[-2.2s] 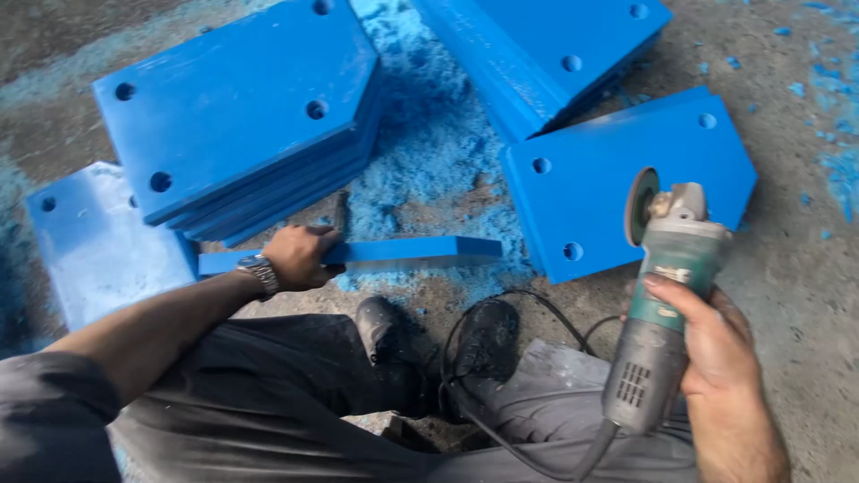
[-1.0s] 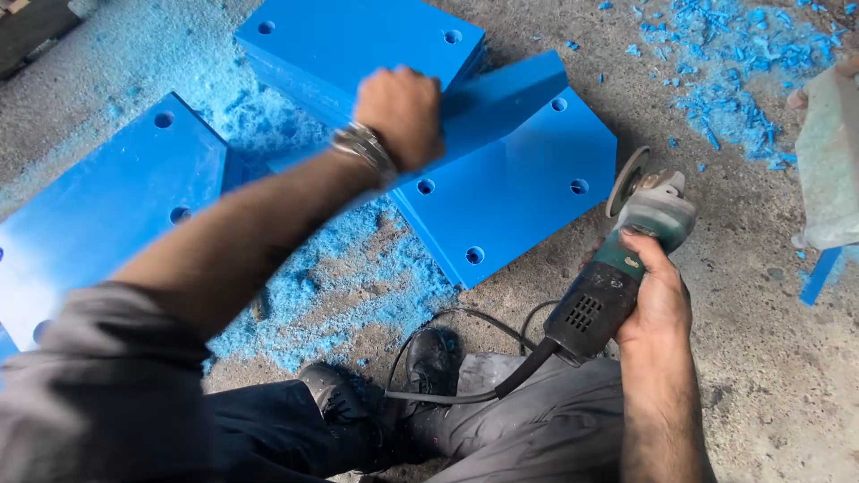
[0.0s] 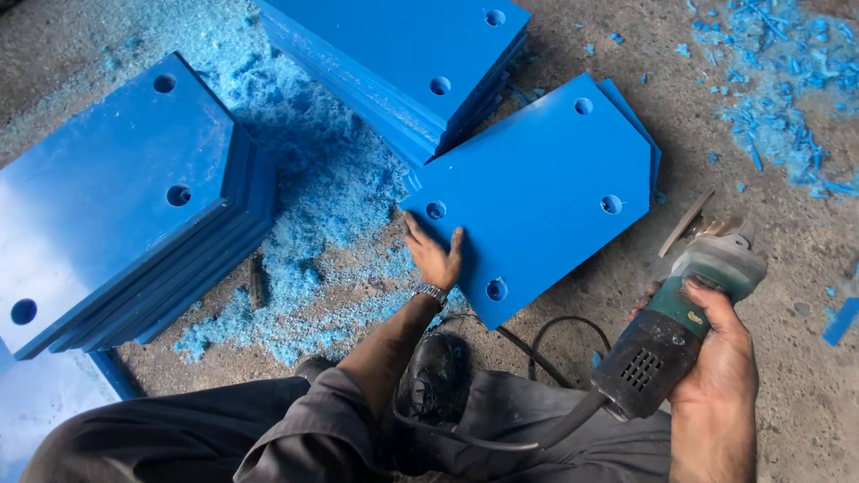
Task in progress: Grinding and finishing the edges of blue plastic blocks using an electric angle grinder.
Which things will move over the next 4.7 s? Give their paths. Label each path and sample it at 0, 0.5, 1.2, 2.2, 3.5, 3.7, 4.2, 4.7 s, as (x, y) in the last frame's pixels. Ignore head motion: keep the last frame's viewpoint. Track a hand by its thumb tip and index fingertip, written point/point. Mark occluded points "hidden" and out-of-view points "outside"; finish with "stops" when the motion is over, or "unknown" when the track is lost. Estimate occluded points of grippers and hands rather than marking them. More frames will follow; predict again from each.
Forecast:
green and grey angle grinder: (679, 315) (670, 306) (651, 301) (662, 284) (604, 276) (595, 261) (593, 226) (574, 234)
blue plastic block with four holes: (530, 199) (572, 193) stops
blue plastic block with four holes: (396, 27) (396, 27) (403, 37) (453, 268) (238, 280) (231, 288) (168, 314) (120, 332)
left hand: (463, 230)/(405, 211) (483, 146)/(462, 95) (446, 176)/(443, 129) (496, 181)/(455, 137) (280, 266)/(256, 238) (269, 273)/(244, 254) (277, 275)/(244, 255) (275, 278)/(242, 259)
right hand: (694, 286)/(677, 279) (676, 284)/(658, 284) (646, 281)/(631, 278) (667, 259)/(653, 242) (572, 280)/(588, 239) (566, 268)/(575, 223) (549, 243)/(590, 194) (529, 258)/(577, 201)

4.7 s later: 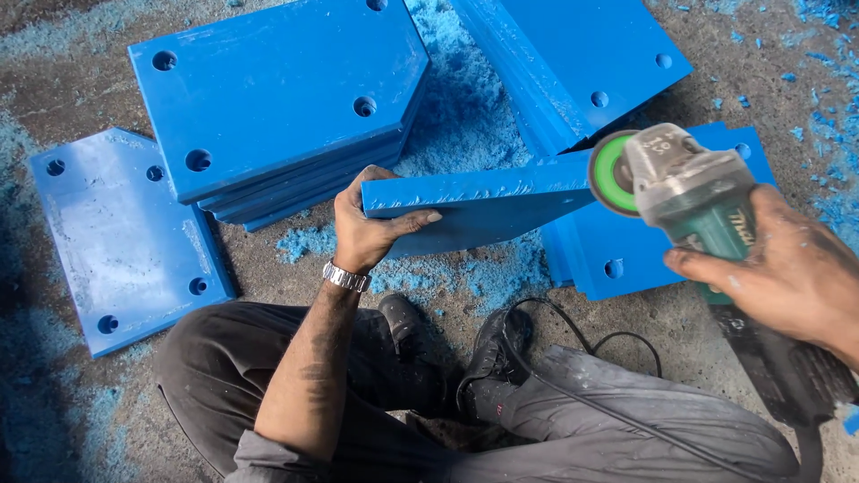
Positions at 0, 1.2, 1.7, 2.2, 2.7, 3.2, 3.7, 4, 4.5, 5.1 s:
green and grey angle grinder: (725, 255) (718, 252) (746, 266) (749, 259) (746, 270) (699, 251) (658, 240) (675, 243) (650, 222) (586, 224)
blue plastic block with four holes: (481, 208) (476, 205) (482, 207) (482, 204) (480, 208) (477, 215) (472, 216) (475, 213) (466, 212) (451, 219)
right hand: (676, 264)/(731, 229) (671, 269)/(743, 225) (700, 269)/(748, 233) (699, 263)/(747, 230) (690, 271)/(718, 227) (652, 263)/(709, 200) (615, 264)/(678, 206) (632, 274)/(690, 217) (613, 255)/(666, 202) (554, 261)/(613, 200)

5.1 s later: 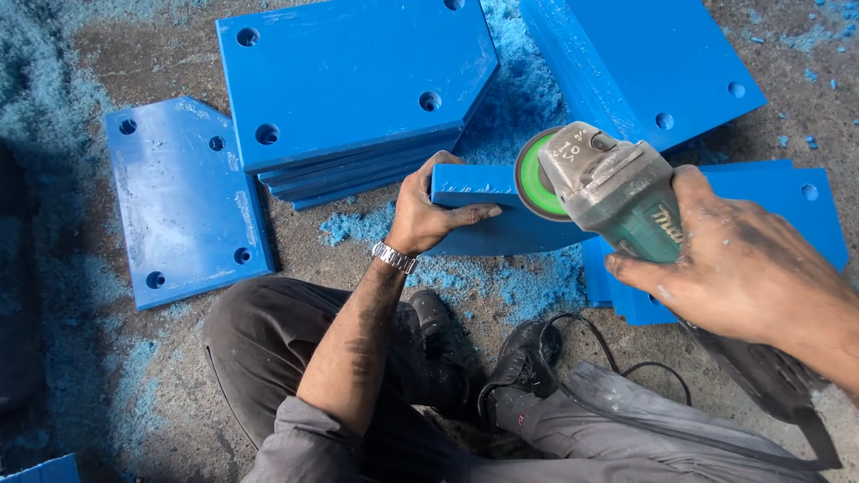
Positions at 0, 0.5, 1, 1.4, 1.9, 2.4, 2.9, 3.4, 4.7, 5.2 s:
green and grey angle grinder: (658, 244) (624, 245) (619, 221) (604, 211) (629, 211) (768, 264) (843, 314) (772, 324) (625, 274) (577, 285)
blue plastic block with four holes: (517, 217) (508, 238) (513, 227) (507, 225) (523, 221) (537, 213) (548, 208) (477, 221) (457, 223) (438, 229)
left hand: (493, 216)/(471, 180) (488, 216)/(469, 173) (490, 217)/(472, 176) (488, 217)/(470, 166) (492, 219)/(473, 174) (493, 221)/(473, 183) (482, 232)/(466, 201) (516, 220)/(500, 200) (342, 243)/(350, 207) (316, 240)/(318, 225)
right hand: (618, 274)/(689, 226) (590, 288)/(648, 236) (584, 264)/(647, 205) (571, 259)/(624, 203) (598, 255)/(644, 199) (724, 284)/(763, 245) (820, 302)/(829, 287) (754, 305)/(762, 290) (602, 273)/(620, 256) (547, 280)/(587, 269)

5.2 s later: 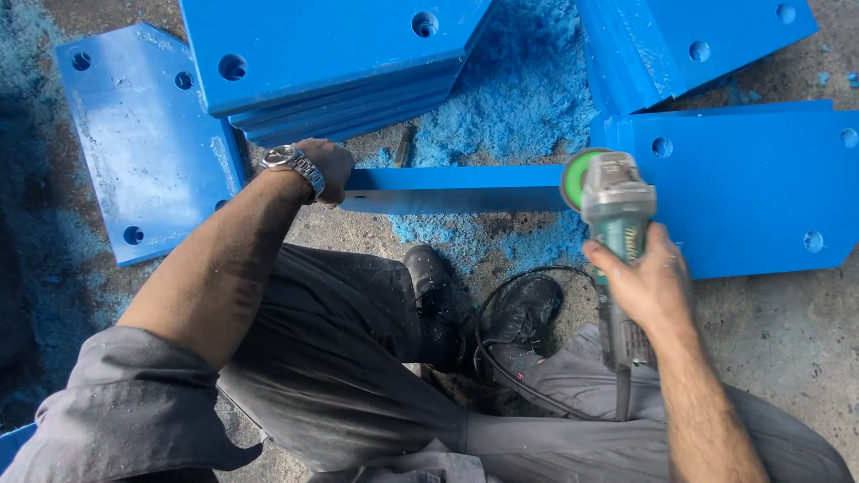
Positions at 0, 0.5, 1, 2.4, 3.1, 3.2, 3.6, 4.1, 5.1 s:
green and grey angle grinder: (621, 252) (647, 256) (450, 229) (732, 249) (759, 251) (759, 256) (765, 264) (838, 277) (793, 257)
blue plastic block with four holes: (463, 189) (461, 186) (491, 184) (485, 176) (556, 159) (571, 155) (588, 154) (583, 159) (578, 163)
left hand: (330, 205)/(331, 187) (332, 207)/(329, 185) (331, 214)/(331, 182) (356, 196)/(337, 155) (488, 135)/(467, 98) (543, 121)/(494, 95) (648, 144)/(636, 95) (509, 167)/(487, 121) (505, 182)/(494, 143)
right hand: (588, 248)/(632, 234) (612, 247)/(654, 240) (423, 240)/(463, 205) (731, 225)/(745, 216) (777, 233)/(770, 225) (773, 234)/(766, 225) (787, 254)/(752, 233) (858, 283)/(838, 241) (757, 265)/(769, 220)

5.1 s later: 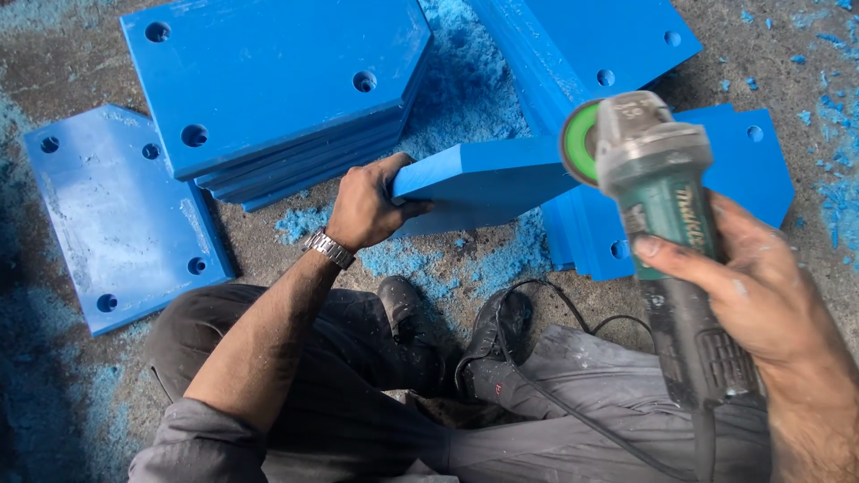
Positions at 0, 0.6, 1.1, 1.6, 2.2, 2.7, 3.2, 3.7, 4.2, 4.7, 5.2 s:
green and grey angle grinder: (671, 241) (580, 234) (568, 232) (706, 252) (652, 261) (569, 252) (515, 273) (506, 274) stops
blue plastic block with four holes: (490, 185) (478, 193) (474, 196) (491, 175) (338, 224) stops
left hand: (429, 212)/(413, 179) (427, 213)/(409, 180) (426, 213)/(407, 178) (404, 220)/(387, 181) (399, 222)/(380, 202) (422, 207)/(391, 207) (408, 233)/(384, 203) (399, 231)/(387, 208) (401, 230)/(387, 207) (397, 231)/(388, 202) (398, 232)/(387, 211)
right hand: (642, 253)/(649, 211) (555, 255)/(561, 200) (546, 256)/(553, 199) (708, 250)/(687, 242) (655, 264)/(648, 239) (549, 254)/(562, 231) (495, 263)/(509, 253) (483, 267)/(493, 254) stops

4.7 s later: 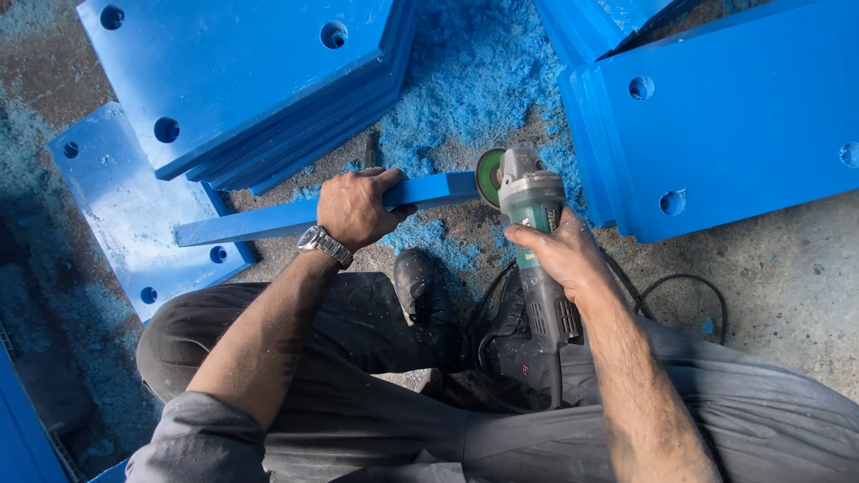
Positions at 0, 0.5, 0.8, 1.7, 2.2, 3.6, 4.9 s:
green and grey angle grinder: (537, 246) (533, 246) (551, 250) (549, 244) (553, 256) (532, 251) (575, 240)
left hand: (410, 209)/(397, 176) (412, 209)/(398, 186) (411, 206)/(398, 181) (408, 206)/(391, 181) (413, 206)/(399, 180) (413, 207)/(400, 180) (551, 350)/(539, 287)
right hand: (505, 236)/(520, 217) (505, 239)/(524, 216) (520, 241)/(531, 228) (523, 233)/(534, 223) (529, 242)/(540, 234) (505, 248)/(512, 228) (570, 205)/(561, 208)

